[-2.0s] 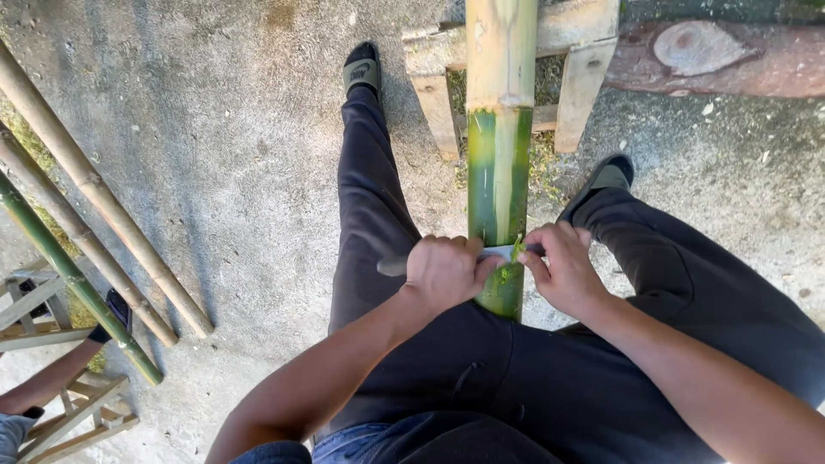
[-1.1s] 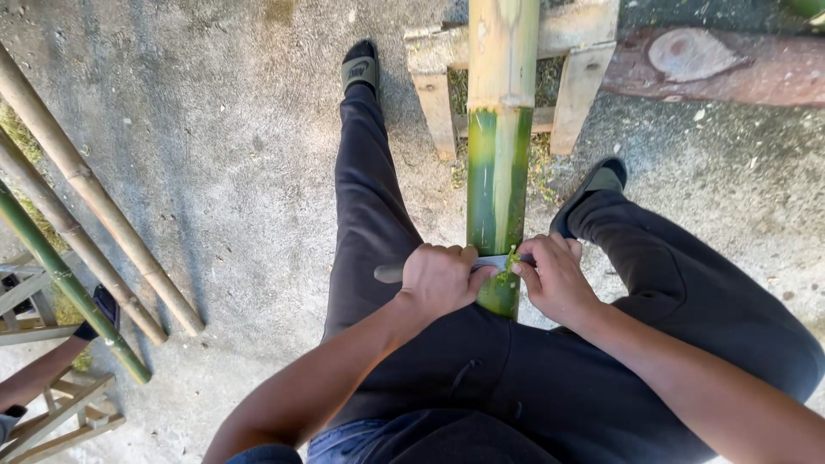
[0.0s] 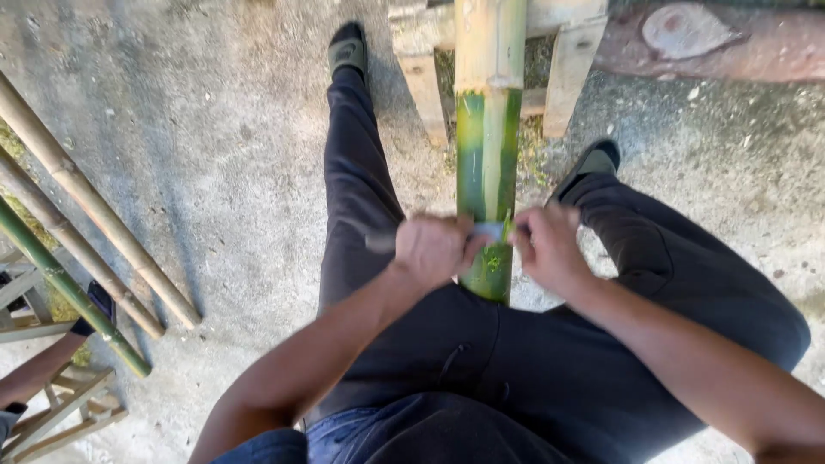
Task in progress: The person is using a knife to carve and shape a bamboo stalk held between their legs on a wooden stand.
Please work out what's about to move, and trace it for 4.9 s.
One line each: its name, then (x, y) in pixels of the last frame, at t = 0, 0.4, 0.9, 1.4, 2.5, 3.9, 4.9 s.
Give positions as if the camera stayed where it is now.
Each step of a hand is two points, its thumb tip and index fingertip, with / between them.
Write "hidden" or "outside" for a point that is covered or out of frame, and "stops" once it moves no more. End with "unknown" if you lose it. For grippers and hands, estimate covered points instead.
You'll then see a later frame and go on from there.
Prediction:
large knife with wooden handle: (459, 233) (460, 244) (459, 231) (472, 163) (480, 68) (472, 81) (473, 78)
left hand: (490, 245)/(459, 244) (487, 244)/(455, 243) (486, 241)/(452, 243) (500, 169)/(467, 172) (524, 79)/(481, 79) (511, 93)/(469, 93) (516, 86)/(468, 90)
right hand: (513, 237)/(518, 228) (508, 244)/(514, 234) (508, 230)/(515, 219) (516, 175)/(528, 158) (522, 87)/(538, 80) (515, 92)/(531, 87) (520, 86)/(536, 79)

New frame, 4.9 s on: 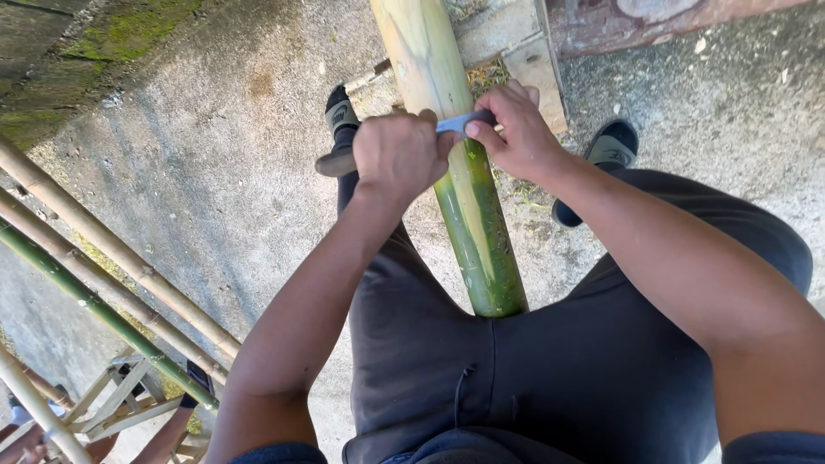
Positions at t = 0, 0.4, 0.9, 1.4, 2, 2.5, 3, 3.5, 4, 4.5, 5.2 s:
large knife with wooden handle: (418, 135) (418, 145) (423, 165) (425, 171) (431, 184) (457, 260) (409, 161) (426, 187) (405, 156) (400, 155) (438, 218)
left hand: (456, 133)/(414, 148) (456, 147)/(419, 158) (459, 165)/(424, 174) (460, 173)/(426, 181) (462, 182)/(432, 193) (483, 257)/(456, 265) (444, 157)/(408, 167) (460, 188)/(421, 203) (442, 155)/(402, 171) (439, 151)/(402, 165) (469, 216)/(438, 224)
right hand: (465, 128)/(481, 116) (465, 139)/(479, 126) (472, 156)/(483, 143) (473, 164)/(484, 151) (479, 174)/(487, 164) (497, 252)/(507, 243) (456, 155)/(473, 144) (473, 181)/(489, 171) (448, 148)/(469, 135) (447, 146)/(465, 133) (483, 209)/(499, 195)

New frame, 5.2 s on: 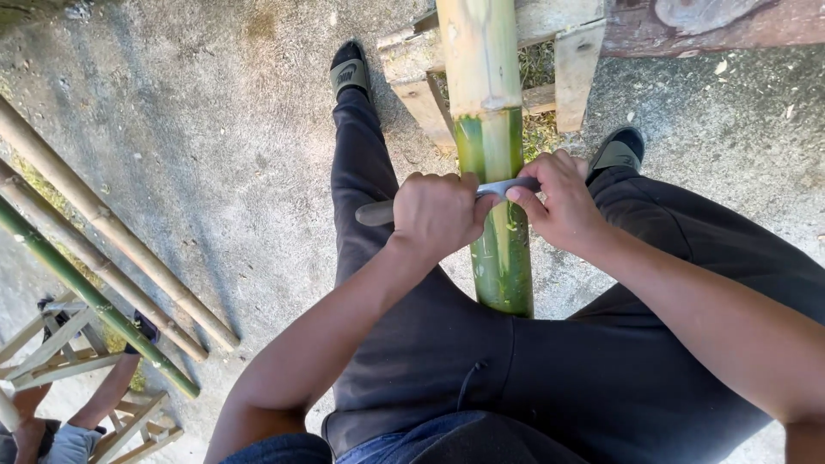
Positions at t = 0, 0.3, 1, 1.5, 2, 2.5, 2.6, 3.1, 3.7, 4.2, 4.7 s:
large knife with wooden handle: (462, 197) (448, 135) (456, 186) (456, 158) (459, 146) (461, 146) (469, 183) (474, 213) (469, 184) (465, 184) (460, 180)
left hand: (498, 200)/(462, 204) (488, 138)/(453, 140) (490, 190)/(455, 195) (492, 162)/(453, 170) (497, 146)/(459, 158) (498, 146)/(462, 158) (500, 186)/(469, 187) (504, 217)/(472, 225) (500, 190)/(469, 192) (496, 182)/(464, 188) (493, 182)/(460, 186)
right hand: (508, 194)/(525, 181) (498, 133)/(520, 124) (507, 182)/(523, 165) (514, 162)/(528, 148) (507, 146)/(522, 135) (507, 142)/(525, 136) (509, 176)/(527, 173) (515, 214)/(529, 210) (508, 183)/(524, 173) (505, 176)/(517, 169) (503, 176)/(519, 172)

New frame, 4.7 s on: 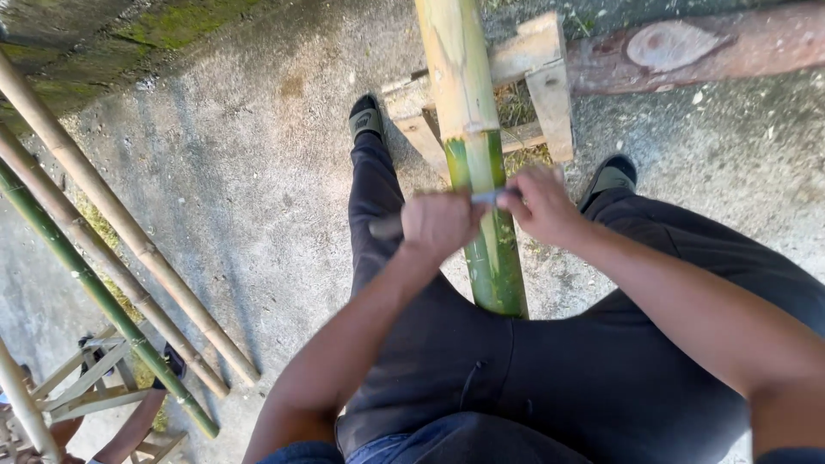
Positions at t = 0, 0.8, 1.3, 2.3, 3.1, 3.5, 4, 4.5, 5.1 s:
large knife with wooden handle: (459, 204) (472, 282) (453, 201) (455, 219) (461, 270) (459, 262) (455, 233) (452, 212) (464, 219)
left hand: (488, 204)/(459, 209) (498, 280)/(472, 283) (486, 202)/(451, 211) (487, 219)/(455, 226) (486, 269)/(460, 273) (485, 264)/(460, 263) (481, 237)/(451, 242) (480, 217)/(451, 221) (490, 218)/(463, 223)
right hand: (498, 200)/(513, 197) (507, 279)/(517, 272) (493, 198)/(509, 186) (495, 215)/(511, 207) (501, 263)/(511, 255) (496, 260)/(509, 250) (491, 231)/(506, 222) (492, 209)/(504, 198) (502, 216)/(516, 212)

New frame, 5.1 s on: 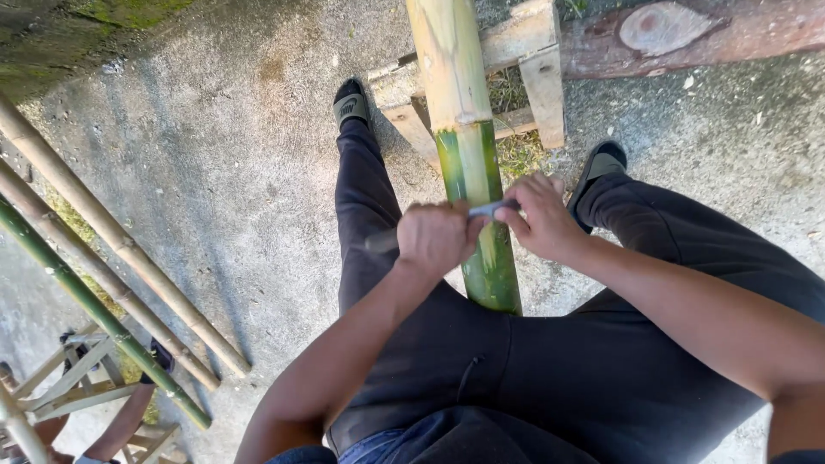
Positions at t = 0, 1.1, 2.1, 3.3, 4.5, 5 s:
large knife with wooden handle: (456, 218) (476, 85) (637, 88) (480, 189) (493, 132) (519, 102)
thick, partly peeled bamboo pole: (464, 130) (464, 130) (464, 130) (454, 147) (460, 151) (431, 174)
left hand: (484, 217)/(456, 222) (482, 120)/(495, 139) (427, 116)/(360, 66) (514, 265)/(436, 213) (503, 262)/(431, 217) (416, 171)/(410, 191)
right hand: (495, 214)/(508, 210) (508, 217)/(525, 174) (603, 98)/(601, 116) (494, 213)/(521, 209) (510, 156)/(552, 155) (560, 107)/(527, 175)

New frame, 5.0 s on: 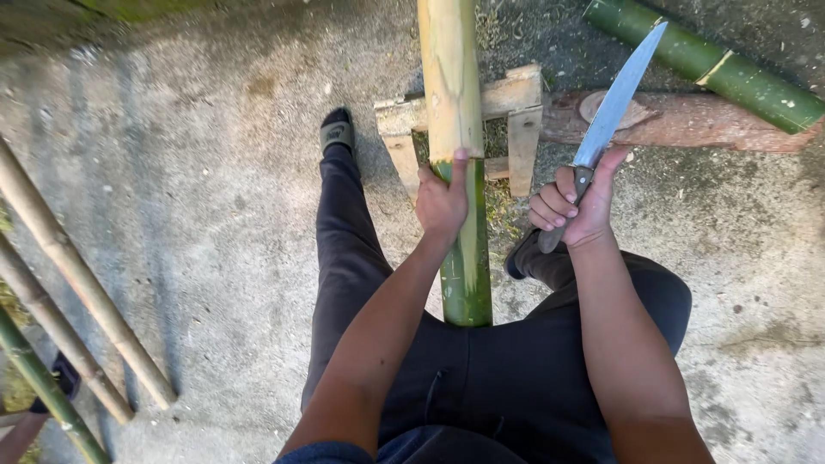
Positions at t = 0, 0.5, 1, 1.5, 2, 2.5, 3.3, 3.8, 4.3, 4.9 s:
large knife with wooden handle: (599, 135) (602, 144) (577, 180) (573, 172) (564, 172) (558, 209) (561, 253) (630, 106) (622, 94) (579, 237)
thick, partly peeled bamboo pole: (458, 164) (461, 192) (486, 218) (557, 193) (542, 137) (542, 137) (542, 137) (542, 137) (539, 150) (540, 152)
left hand: (465, 155)/(435, 172) (437, 191)/(439, 195) (472, 228)/(483, 205) (498, 204)/(518, 183) (538, 212)/(542, 182) (541, 227)/(541, 218) (548, 235)/(555, 207) (511, 154)/(495, 160) (556, 197)/(492, 140) (555, 198)/(493, 141)
right hand: (631, 155)/(579, 201) (636, 158)/(585, 216) (617, 205)/(564, 280) (613, 194)/(566, 273) (605, 185)/(562, 258) (594, 215)/(563, 290) (595, 258)/(559, 324) (634, 132)/(602, 155) (607, 112)/(605, 128) (570, 241)/(572, 244)

